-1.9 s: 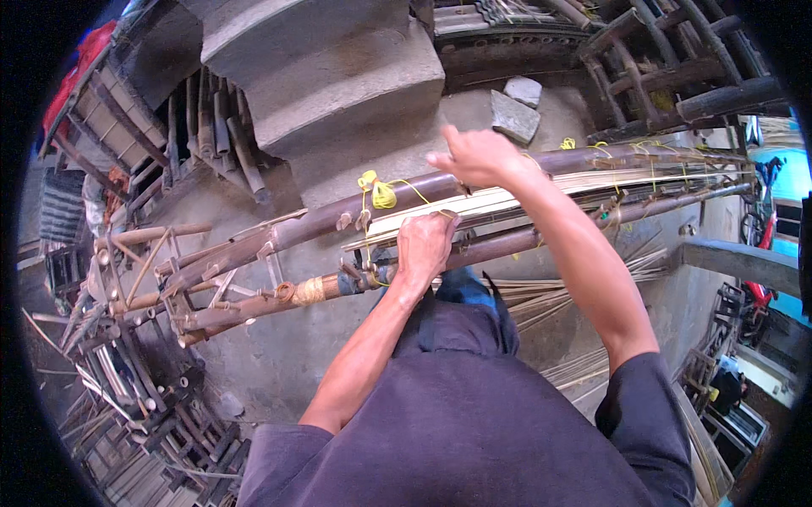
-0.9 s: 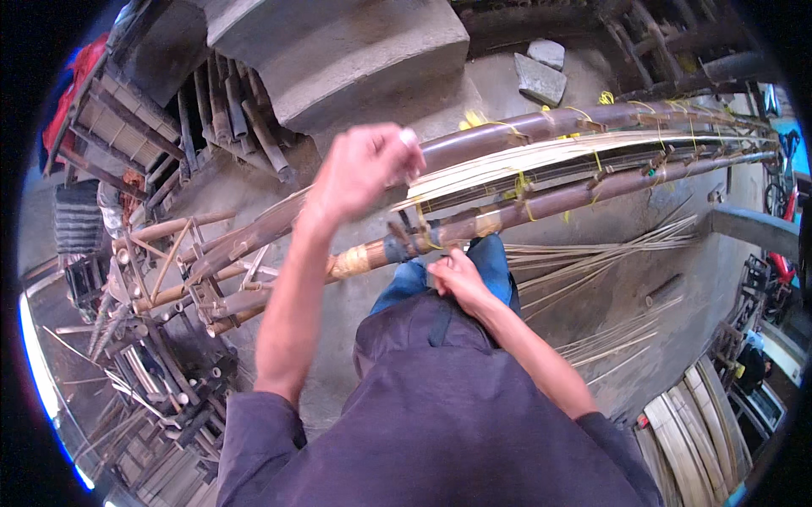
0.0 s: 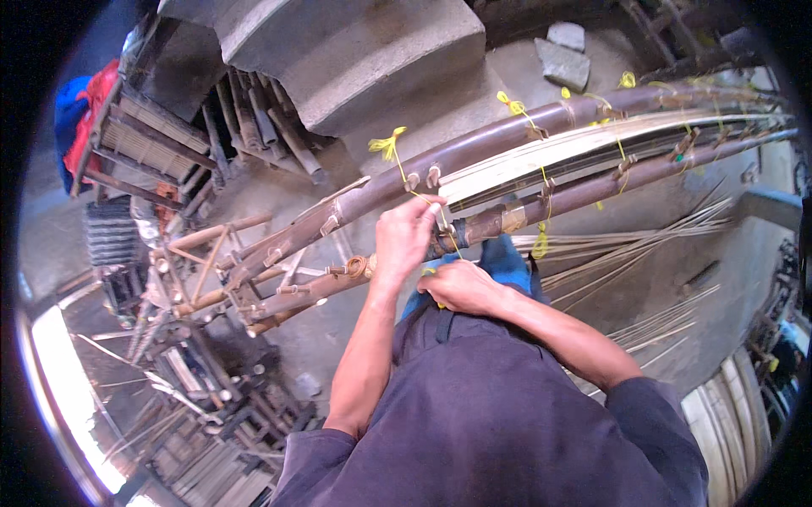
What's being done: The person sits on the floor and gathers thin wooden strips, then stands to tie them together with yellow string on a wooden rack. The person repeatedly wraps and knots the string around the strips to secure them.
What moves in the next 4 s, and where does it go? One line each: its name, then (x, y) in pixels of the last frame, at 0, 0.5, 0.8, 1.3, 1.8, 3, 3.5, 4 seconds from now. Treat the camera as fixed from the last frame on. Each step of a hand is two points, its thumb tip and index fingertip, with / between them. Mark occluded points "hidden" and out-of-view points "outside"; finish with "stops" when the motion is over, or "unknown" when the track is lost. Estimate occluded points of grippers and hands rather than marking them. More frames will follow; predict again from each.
thin wooden strip: hidden hidden hidden hidden (591, 260) (667, 252) (702, 226) (744, 209)
yellow string bundle: (386, 144) (421, 105) hidden hidden hidden hidden hidden hidden
yellow string bundle: (434, 289) (453, 296) (457, 206) (457, 206) (457, 206) hidden hidden hidden
left hand: (435, 204)/(437, 205) (401, 106)/(392, 121) (464, 73)/(449, 74) (701, 174)/(700, 152) (709, 182)/(697, 157) (611, 135)/(609, 126) (676, 150)/(659, 129) unknown
right hand: (433, 299)/(423, 292) (476, 370)/(467, 348) (623, 333)/(646, 314) (595, 259)/(590, 262) (590, 269)/(584, 272) (561, 321)/(560, 323) (666, 254)/(661, 257) (739, 213)/(736, 215)

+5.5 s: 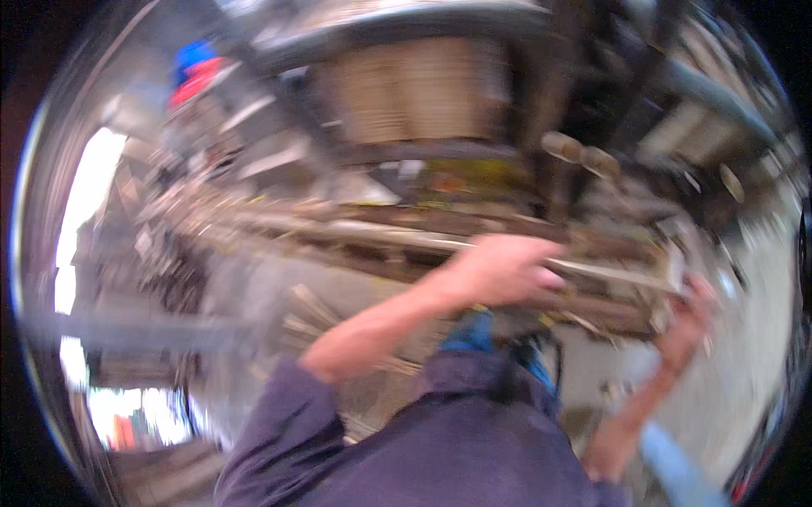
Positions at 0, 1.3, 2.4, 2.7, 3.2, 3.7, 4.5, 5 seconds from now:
yellow string bundle: hidden (489, 212) (536, 201) (548, 198) stops
yellow string bundle: hidden hidden (619, 204) (610, 249) (583, 331) (603, 321) hidden hidden
yellow string bundle: hidden hidden hidden hidden hidden hidden (403, 196) (422, 152)
left hand: (554, 278)/(552, 256) (532, 248)/(535, 244) (600, 204)/(597, 202) (609, 256)/(606, 254) (614, 256)/(604, 252) (585, 169)/(582, 185) (458, 239)/(458, 238) (469, 189)/(465, 209)
right hand: (700, 293)/(691, 277) (529, 168)/(540, 170) (592, 317)/(593, 307) (601, 220)/(595, 213) (582, 309)/(579, 303) (569, 343)/(566, 317) (445, 179)/(467, 169) (399, 297)/(398, 294)

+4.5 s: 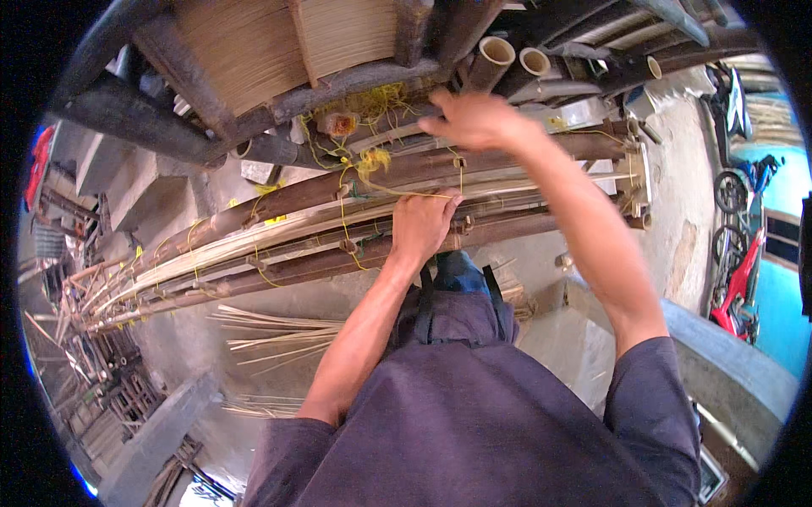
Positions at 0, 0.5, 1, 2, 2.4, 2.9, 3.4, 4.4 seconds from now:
yellow string bundle: (372, 162) (409, 101) (435, 130) (435, 130) (435, 130) (435, 130) hidden hidden
yellow string bundle: hidden (403, 298) (417, 291) (450, 274) hidden hidden hidden hidden
yellow string bundle: hidden hidden hidden (283, 153) (316, 142) (317, 161) hidden hidden
yellow string bundle: hidden hidden hidden (361, 153) (334, 310) (404, 268) stops
left hand: (462, 197)/(455, 194) (482, 140)/(470, 161) (362, 97)/(368, 100) (358, 220)/(355, 218) (342, 188)/(348, 200) (265, 146)/(273, 145) (265, 249)/(269, 244) (213, 186)/(228, 190)
right hand: (429, 128)/(445, 110) (405, 283)/(400, 280) (425, 205)/(419, 188) (318, 159)/(320, 138) (329, 297)/(325, 291) (301, 340)/(303, 304) (163, 217)/(172, 189) (242, 343)/(242, 312)

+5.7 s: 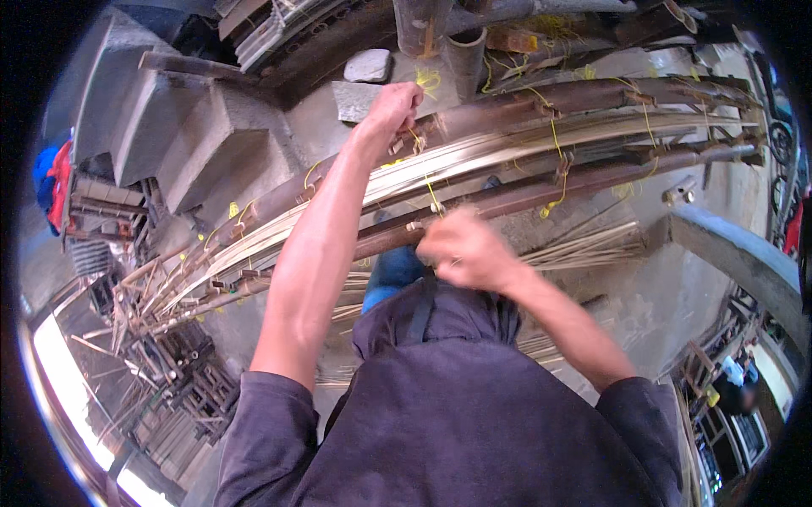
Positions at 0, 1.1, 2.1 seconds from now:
yellow string bundle: hidden (279, 159) (339, 149)
left hand: (415, 94)/(421, 104) (341, 209)/(342, 207) (234, 174)/(244, 173)
right hand: (449, 247)/(432, 234) (301, 152)/(316, 134) (295, 292)/(299, 280)

